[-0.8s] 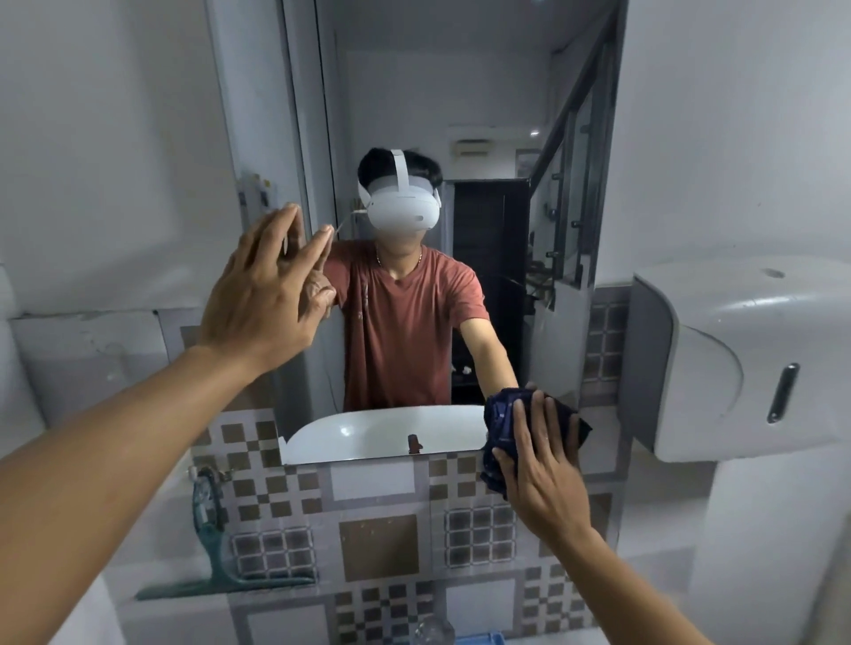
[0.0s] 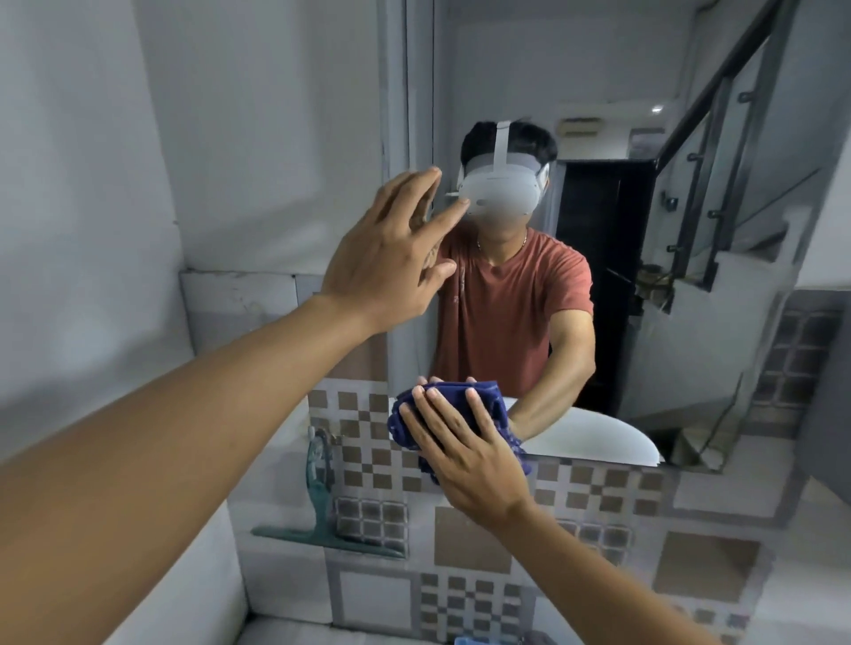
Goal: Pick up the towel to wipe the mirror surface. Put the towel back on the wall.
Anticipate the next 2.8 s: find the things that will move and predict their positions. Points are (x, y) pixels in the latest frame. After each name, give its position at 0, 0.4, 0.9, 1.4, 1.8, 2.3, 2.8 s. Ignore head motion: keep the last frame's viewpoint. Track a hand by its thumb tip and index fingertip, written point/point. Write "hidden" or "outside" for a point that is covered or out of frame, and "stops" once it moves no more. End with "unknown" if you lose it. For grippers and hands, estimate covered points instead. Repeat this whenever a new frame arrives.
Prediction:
dark blue plaid towel: (455, 426) (423, 450) (389, 492) (265, 406) (215, 313) (237, 324) (234, 330)
left hand: (446, 264)/(451, 197) (437, 262)/(450, 200) (318, 349)/(350, 313) (246, 349)/(247, 356) (193, 250)/(194, 235) (206, 273)/(201, 251) (182, 292)/(210, 282)
right hand: (440, 448)/(415, 399) (397, 481)/(376, 443) (397, 434)/(380, 423) (309, 348)/(312, 296) (270, 263)/(231, 238) (266, 286)/(245, 259) (235, 306)/(238, 268)

